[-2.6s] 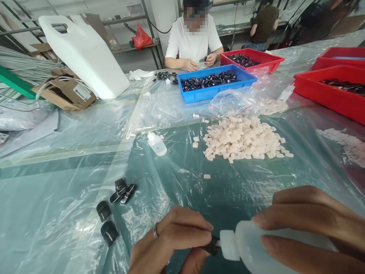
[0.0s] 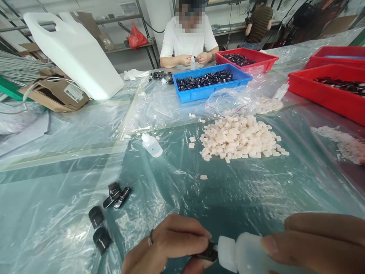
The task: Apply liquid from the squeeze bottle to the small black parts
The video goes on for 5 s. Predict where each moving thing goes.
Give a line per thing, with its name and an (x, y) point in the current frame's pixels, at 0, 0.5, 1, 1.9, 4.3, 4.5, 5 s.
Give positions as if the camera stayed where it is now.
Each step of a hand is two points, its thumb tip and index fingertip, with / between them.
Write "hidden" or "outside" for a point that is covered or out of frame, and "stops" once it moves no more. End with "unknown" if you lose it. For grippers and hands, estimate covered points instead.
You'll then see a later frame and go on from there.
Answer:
translucent squeeze bottle: hidden hidden (225, 220) (214, 252) stops
small black plastic part: hidden hidden (188, 265) (172, 232) hidden (174, 217) (171, 239)
small off-white insert: (204, 177) (204, 177) (204, 177) (207, 174) hidden (195, 186) hidden

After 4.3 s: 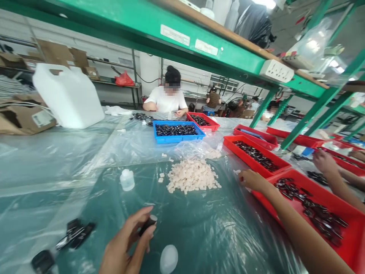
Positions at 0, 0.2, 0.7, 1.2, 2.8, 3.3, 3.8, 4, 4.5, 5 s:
translucent squeeze bottle: (169, 259) (169, 259) (169, 259) (169, 259) (169, 259) (169, 259) (169, 259) (169, 259) (169, 265) (175, 221)
small black plastic part: hidden (147, 227) (146, 235) (145, 240) (147, 243) hidden hidden hidden hidden hidden
small black plastic part: outside outside outside outside outside outside outside outside outside (144, 223)
right hand: (237, 182)/(238, 179) (219, 183)/(221, 184) (161, 225)/(156, 230) (161, 231)/(153, 231) (154, 243)/(149, 225) (247, 149)/(245, 151) (212, 176)/(208, 178) (195, 187)/(191, 188) outside/(162, 257) (173, 231)/(169, 208)

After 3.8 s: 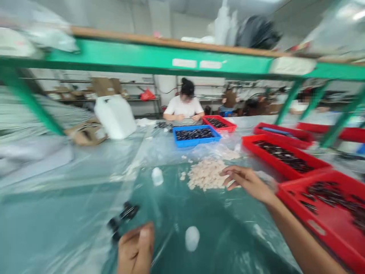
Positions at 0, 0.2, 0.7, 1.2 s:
translucent squeeze bottle: (192, 238) (192, 238) (193, 241) (195, 207)
small black plastic part: (116, 237) (116, 237) (118, 248) (172, 204)
left hand: (149, 229)/(143, 266) outside (118, 253)/(123, 240) (170, 201)/(181, 207)
right hand: (225, 172)/(223, 174) (209, 181)/(207, 183) (198, 252)/(187, 234) (194, 213)/(190, 196)

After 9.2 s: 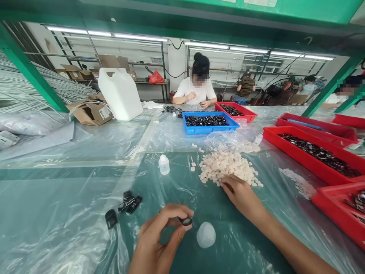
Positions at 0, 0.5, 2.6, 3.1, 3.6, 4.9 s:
small black plastic part: (185, 221) (187, 226) hidden hidden hidden (183, 234)
right hand: (223, 183)/(220, 186) (215, 185)/(214, 186) (282, 173)/(283, 169) (281, 171)/(283, 167) (285, 166)/(287, 163) (196, 232)/(199, 241)

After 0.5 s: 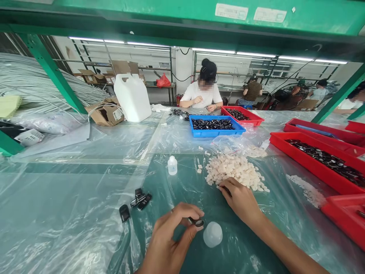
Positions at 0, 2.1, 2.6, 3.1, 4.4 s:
right hand: (221, 188)/(220, 188) (289, 179)/(291, 175) (288, 177)/(291, 174) (293, 172)/(295, 170) (207, 226)/(209, 234)

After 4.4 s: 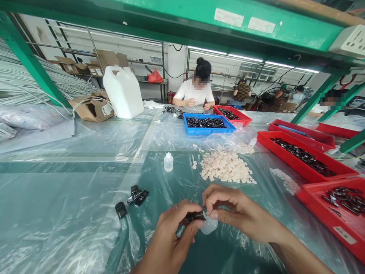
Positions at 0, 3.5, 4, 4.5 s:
translucent squeeze bottle: (209, 224) (219, 175) (221, 185) (223, 196)
small black plastic part: (121, 209) hidden hidden (194, 199)
right hand: (207, 213)/(209, 220) (230, 198)/(219, 175) unknown

